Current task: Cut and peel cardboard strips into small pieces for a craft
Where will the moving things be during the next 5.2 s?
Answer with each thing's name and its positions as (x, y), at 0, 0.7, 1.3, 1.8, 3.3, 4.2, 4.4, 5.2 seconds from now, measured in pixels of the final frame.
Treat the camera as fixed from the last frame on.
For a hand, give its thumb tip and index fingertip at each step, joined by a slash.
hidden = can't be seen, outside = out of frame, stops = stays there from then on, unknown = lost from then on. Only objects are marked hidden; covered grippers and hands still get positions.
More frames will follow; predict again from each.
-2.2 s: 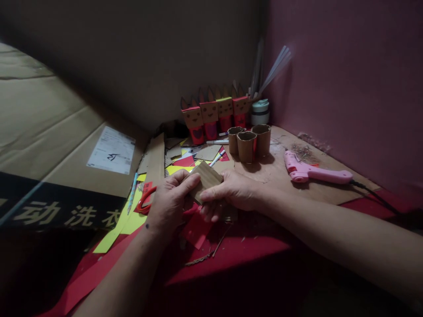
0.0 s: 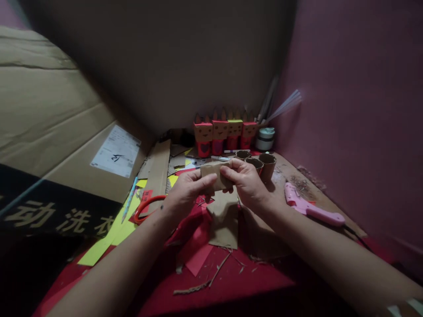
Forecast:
small folded brown cardboard piece: (215, 175) (211, 179) (216, 192) (211, 185) (218, 184) (213, 181) (217, 178) (219, 183)
left hand: (219, 178)/(222, 182) (202, 171)/(212, 184) (214, 185)/(218, 186) (212, 180)/(215, 178) (205, 175)/(211, 167) (217, 187)/(215, 179) (211, 178)/(211, 172) (211, 183)/(207, 182)
right hand: (218, 170)/(225, 177) (218, 184)/(218, 176) (219, 179)/(218, 176) (217, 189)/(215, 161) (223, 174)/(217, 172) (222, 174)/(215, 179) (222, 175)/(218, 178) (218, 187)/(205, 188)

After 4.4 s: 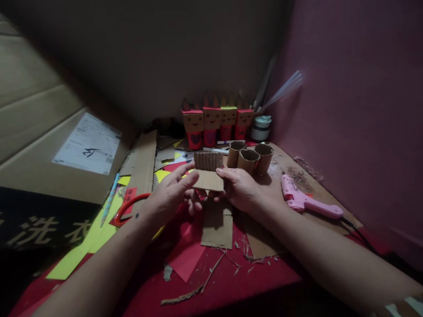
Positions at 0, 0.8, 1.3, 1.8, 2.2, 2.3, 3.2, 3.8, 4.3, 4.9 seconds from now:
small folded brown cardboard piece: (209, 173) (211, 179) (200, 181) (202, 181) (202, 180) (203, 179) stops
left hand: (201, 174)/(201, 166) (201, 179)/(197, 179) (194, 175)/(185, 184) (194, 178)/(184, 188) (194, 178)/(185, 190) (195, 178)/(185, 190) (194, 181)/(185, 194) stops
right hand: (214, 169)/(209, 173) (209, 182)/(195, 185) (220, 162)/(218, 173) (213, 181)/(207, 175) (213, 181)/(209, 175) (213, 180)/(209, 176) (216, 187)/(204, 178) (215, 187)/(203, 175) (215, 186)/(203, 173) (214, 183)/(212, 182)

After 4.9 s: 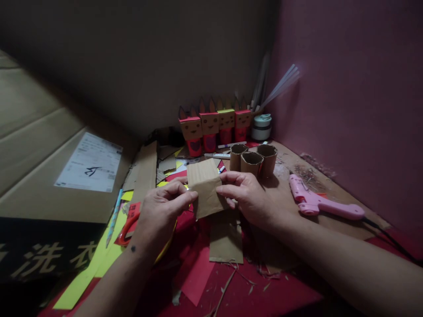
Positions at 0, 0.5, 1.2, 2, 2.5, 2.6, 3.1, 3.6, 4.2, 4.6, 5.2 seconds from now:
small folded brown cardboard piece: (206, 187) (206, 187) (205, 190) (206, 196) (207, 196) (207, 197) (207, 197) (206, 195) (207, 195) stops
left hand: (199, 192)/(189, 208) (205, 191)/(199, 180) (205, 192)/(199, 182) (204, 192)/(200, 181) (204, 192)/(201, 185) (203, 192)/(201, 185) (205, 191)/(203, 188) (203, 190)/(202, 183) (205, 189)/(206, 186) (206, 190)/(207, 191) (205, 190)/(208, 194)
right hand: (217, 193)/(215, 192) (214, 189)/(213, 191) (211, 191)/(213, 176) (211, 189)/(212, 183) (208, 194)/(208, 185) (208, 193)/(208, 185) (209, 189)/(209, 187) (205, 190)/(205, 182) (210, 188)/(205, 191) (210, 187)/(209, 197) (210, 190)/(207, 198)

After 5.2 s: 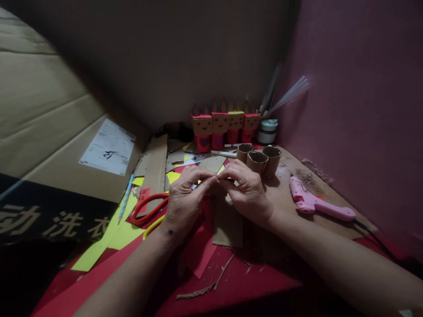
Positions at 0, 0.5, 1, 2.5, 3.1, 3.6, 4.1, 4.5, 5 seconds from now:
small folded brown cardboard piece: (216, 186) (215, 186) (208, 179) (211, 189) (213, 192) (209, 194) (215, 179) (219, 175) (220, 183)
left hand: (215, 178)/(217, 182) (217, 182)/(216, 183) (208, 177)/(210, 178) (210, 175)/(209, 181) (213, 178)/(211, 187) (207, 175)/(207, 187) (212, 179)/(216, 177) (220, 190)/(226, 193) (213, 174)/(211, 171)
right hand: (219, 179)/(217, 185) (219, 182)/(211, 186) (220, 177)/(213, 181) (217, 182)/(217, 186) (217, 183)/(215, 186) (214, 182)/(213, 188) (227, 156)/(218, 168) (223, 184)/(220, 172) (224, 176)/(223, 165)

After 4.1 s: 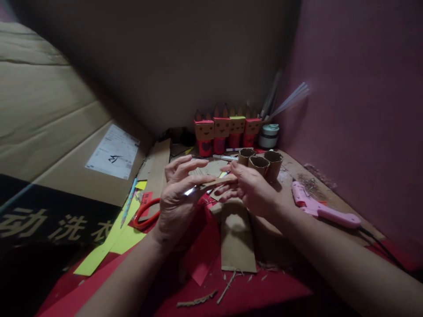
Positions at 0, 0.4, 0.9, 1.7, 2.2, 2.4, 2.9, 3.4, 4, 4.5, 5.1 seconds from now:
small folded brown cardboard piece: (217, 184) (221, 180) (222, 188) (220, 192) (222, 192) (223, 190) (221, 192) (219, 201) (219, 197) (216, 202) (216, 192)
left hand: (214, 184)/(218, 182) (222, 196)/(228, 199) (214, 179)/(213, 176) (211, 186)/(223, 179) (224, 210)/(233, 186) (221, 195)/(226, 182) (221, 190)/(219, 178) (220, 189)/(216, 195) (218, 187)/(220, 190) (220, 189)/(220, 193) (217, 187)/(216, 188)
right hand: (228, 162)/(220, 173) (225, 190)/(221, 177) (226, 181)/(224, 170) (225, 188)/(224, 182) (227, 179)/(225, 174) (228, 180)/(226, 171) (223, 191)/(220, 185) (219, 199)/(219, 196) (214, 201)/(216, 205) (215, 204)/(211, 210) (216, 196)/(214, 198)

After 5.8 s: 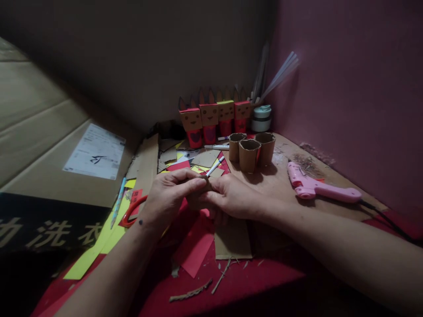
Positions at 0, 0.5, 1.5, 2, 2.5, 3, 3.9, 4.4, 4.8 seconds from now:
small folded brown cardboard piece: (200, 190) (201, 192) (203, 181) (207, 174) (204, 179) (202, 184) (207, 184) (208, 177) (206, 178)
left hand: (206, 181)/(203, 182) (205, 180)/(203, 183) (203, 175)/(206, 179) (206, 178)/(208, 177) (204, 181)/(205, 184) (209, 188)/(214, 192) (214, 188)/(212, 193) (210, 181)/(213, 183) unknown
right hand: (200, 198)/(206, 207) (206, 196)/(208, 206) (206, 177)/(211, 191) (207, 179)/(213, 184) (203, 185)/(208, 184) (205, 198)/(208, 201) (205, 174)/(216, 181) (204, 186)/(201, 170) (214, 167)/(198, 167)

